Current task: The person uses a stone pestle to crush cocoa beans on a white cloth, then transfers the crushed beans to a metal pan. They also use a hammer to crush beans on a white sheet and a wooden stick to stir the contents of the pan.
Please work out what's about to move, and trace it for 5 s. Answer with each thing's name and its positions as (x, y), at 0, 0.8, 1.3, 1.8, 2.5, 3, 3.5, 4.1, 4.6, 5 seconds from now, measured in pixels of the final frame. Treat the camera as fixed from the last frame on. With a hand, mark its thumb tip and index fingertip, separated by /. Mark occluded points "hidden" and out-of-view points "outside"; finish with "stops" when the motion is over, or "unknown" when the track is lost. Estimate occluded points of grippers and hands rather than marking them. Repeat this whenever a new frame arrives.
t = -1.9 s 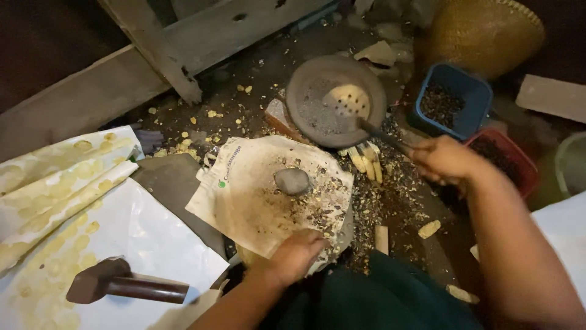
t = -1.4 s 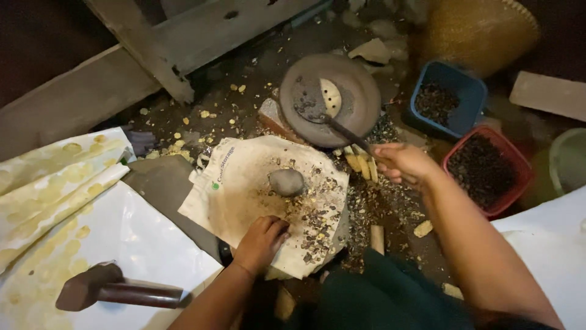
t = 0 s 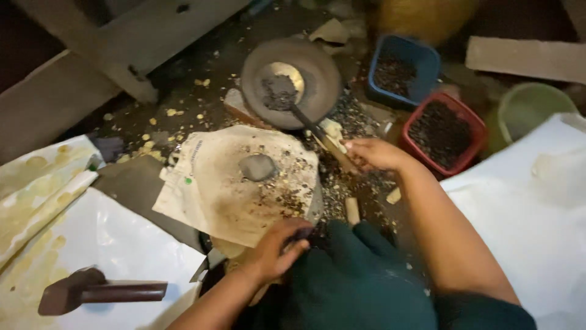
perforated metal ladle with wooden handle: (302, 118) (303, 115) (303, 115) (302, 110) (343, 87) (345, 87) (343, 86) (329, 85) (327, 97) (334, 81)
bamboo tube: (353, 211) (353, 211) (329, 204) (318, 168) (317, 161) stops
left hand: (306, 244)/(312, 228) (271, 271)/(275, 273) (301, 220)/(297, 190) (322, 198)/(335, 186) (316, 190)/(330, 178) (319, 188)/(332, 177) (318, 186)/(336, 176) (316, 182)/(335, 173) stops
right hand: (349, 147)/(342, 144) (350, 230)/(357, 220) (332, 191)/(330, 183) (338, 156)/(353, 132) (368, 135)/(370, 113) (382, 136)/(382, 115) (385, 129)/(384, 116) (378, 133)/(375, 116) (366, 132)/(362, 128) (380, 129)/(375, 105)

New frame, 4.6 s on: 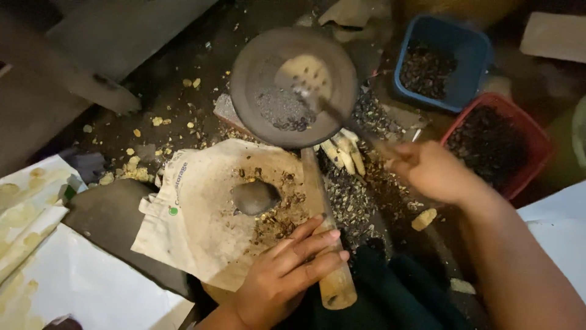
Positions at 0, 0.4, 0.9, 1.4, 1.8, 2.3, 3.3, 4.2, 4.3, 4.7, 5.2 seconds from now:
perforated metal ladle with wooden handle: (337, 113) (346, 93) (320, 116) (338, 110) (336, 101) (370, 71) (307, 120) (316, 119) stops
round grey stone pestle: (255, 197) (255, 197) (255, 197) (255, 197) (255, 197) (255, 197) (256, 194) (220, 242) (220, 243) (216, 247) (266, 271)
bamboo tube: (323, 225) (320, 224) (320, 221) (319, 222) (320, 219) (369, 269) (349, 261) stops
white cloth bag with green logo: (226, 211) (226, 211) (226, 211) (226, 211) (226, 211) (226, 211) (226, 211) (235, 215) (236, 213) (230, 221) (231, 223)
left hand: (313, 271)/(343, 257) (311, 270)/(340, 254) (311, 269)/(339, 253) (308, 270)/(338, 252) (308, 265)/(338, 249) (350, 278)/(328, 233) (260, 213)/(267, 193) (232, 253)/(217, 225) (231, 254)/(217, 226) (224, 260)/(215, 233) (272, 283)/(276, 255)
right hand: (389, 165)/(383, 155) (409, 165)/(402, 128) (379, 168)/(373, 151) (395, 162)/(391, 160) (403, 178)/(398, 137) (416, 139)/(442, 141) (366, 164)/(364, 148) (289, 233)/(291, 226) (302, 209)/(303, 202) (283, 197)/(279, 202) (395, 156)/(391, 162)

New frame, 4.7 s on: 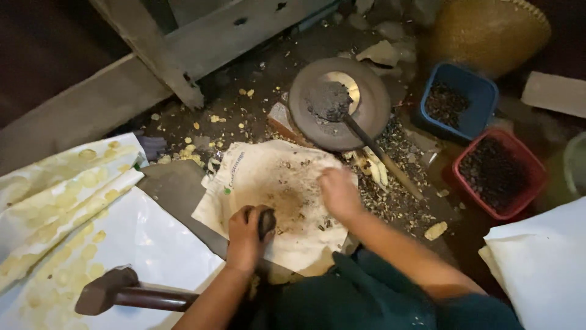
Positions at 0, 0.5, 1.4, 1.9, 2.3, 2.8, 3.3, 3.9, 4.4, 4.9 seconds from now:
perforated metal ladle with wooden handle: (355, 127) (355, 127) (365, 135) (351, 135) (355, 132) (355, 131) (354, 129) (348, 127) (355, 124) (354, 136)
round grey stone pestle: (265, 222) (307, 246) (314, 245) stops
left hand: (270, 234)/(268, 209) (312, 256)/(320, 230) (290, 211)/(285, 201) (290, 211)/(281, 195) (291, 212)/(282, 195) (295, 217)/(293, 202) (293, 217)/(292, 210) (292, 216)/(292, 210) (292, 215)/(292, 209) (273, 201)/(273, 191)
right hand: (325, 188)/(321, 192) (421, 164)/(415, 172) (407, 177)/(401, 170) (408, 169)/(397, 163) (411, 169)/(404, 157) (417, 163)/(406, 148) (423, 157)/(409, 144) (415, 155)/(401, 142) (420, 156)/(404, 143) (430, 166)/(424, 154)

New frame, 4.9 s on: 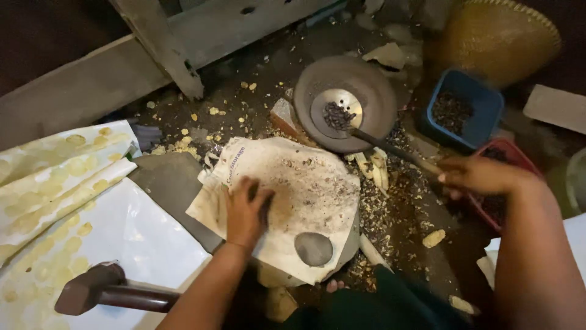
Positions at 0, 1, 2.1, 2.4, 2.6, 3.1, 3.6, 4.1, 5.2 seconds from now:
round grey stone pestle: (313, 248) (313, 248) (295, 195) (299, 192) (297, 194) (281, 193) (286, 200) (282, 188) (270, 189)
left hand: (274, 199)/(274, 189) (274, 160)/(284, 153) (287, 208)/(286, 199) (273, 206)/(278, 202) (272, 205)/(273, 199) (264, 209)/(269, 201) (274, 203)/(270, 199) (253, 217)/(260, 209) (262, 214)/(251, 192)
right hand: (438, 172)/(432, 159) (324, 145)/(322, 134) (289, 207)/(292, 185) (291, 203)/(295, 187) (292, 204)/(296, 189) (274, 209)/(279, 190) (281, 212)/(282, 194) (273, 199)/(278, 184) (266, 200)/(267, 182)

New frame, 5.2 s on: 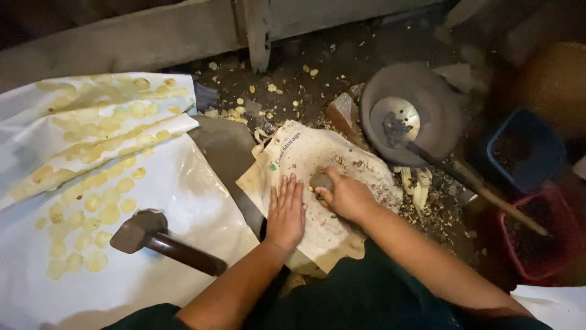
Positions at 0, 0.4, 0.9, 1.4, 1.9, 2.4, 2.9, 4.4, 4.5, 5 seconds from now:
round grey stone pestle: (320, 182) (368, 188) (367, 193) stops
dark brown hammer: (159, 241) (159, 241) (159, 241) (159, 241) (159, 241) (159, 241) (158, 231) (205, 161) (206, 161) (205, 145)
handful of shelled yellow beans: (314, 192) (314, 192) (329, 202) (342, 212) (317, 214) (267, 237) hidden hidden hidden hidden
left hand: (307, 204)/(301, 180) (309, 204)/(304, 184) (305, 195)/(308, 193) (325, 208)/(325, 201) (304, 191)/(311, 191) (287, 183)/(295, 186) (105, 196)/(116, 188) (130, 206)/(127, 201) (143, 200)/(140, 195) (169, 175)/(165, 171)
right hand: (319, 193)/(322, 176) (354, 204)/(355, 181) (318, 203)/(321, 199) (335, 204)/(333, 200) (339, 212)/(338, 209) (329, 196)/(324, 184) (151, 252)/(173, 228) (196, 182)/(219, 175) (196, 179)/(218, 173) (175, 172)/(203, 180)

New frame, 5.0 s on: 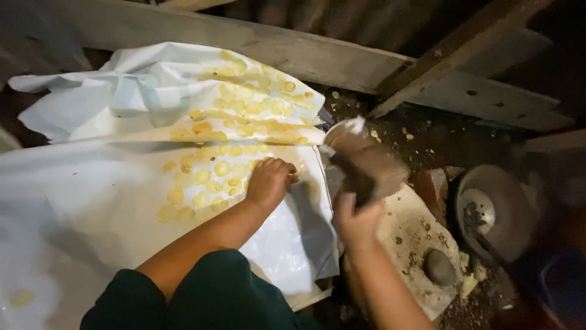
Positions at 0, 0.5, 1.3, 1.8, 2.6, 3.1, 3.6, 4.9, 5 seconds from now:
dark brown hammer: (363, 174) (329, 174) (363, 186) (317, 182) (308, 180) (292, 182) (290, 178) (275, 212) (275, 212)
left hand: (291, 175)/(289, 170) (246, 187)/(248, 178) (283, 196)/(291, 173) (224, 189)/(221, 182) (268, 183)/(271, 173) (235, 184)/(236, 163) (239, 202)/(229, 171) (374, 196)/(370, 195) (402, 228)/(399, 228)
right hand: (333, 185)/(344, 200) (311, 187)/(327, 187) (346, 207)/(352, 218) (308, 204)/(323, 205) (304, 195)/(316, 198) (288, 199)/(304, 198) (284, 195)/(301, 196) (399, 278)/(406, 251) (403, 283)/(406, 263)

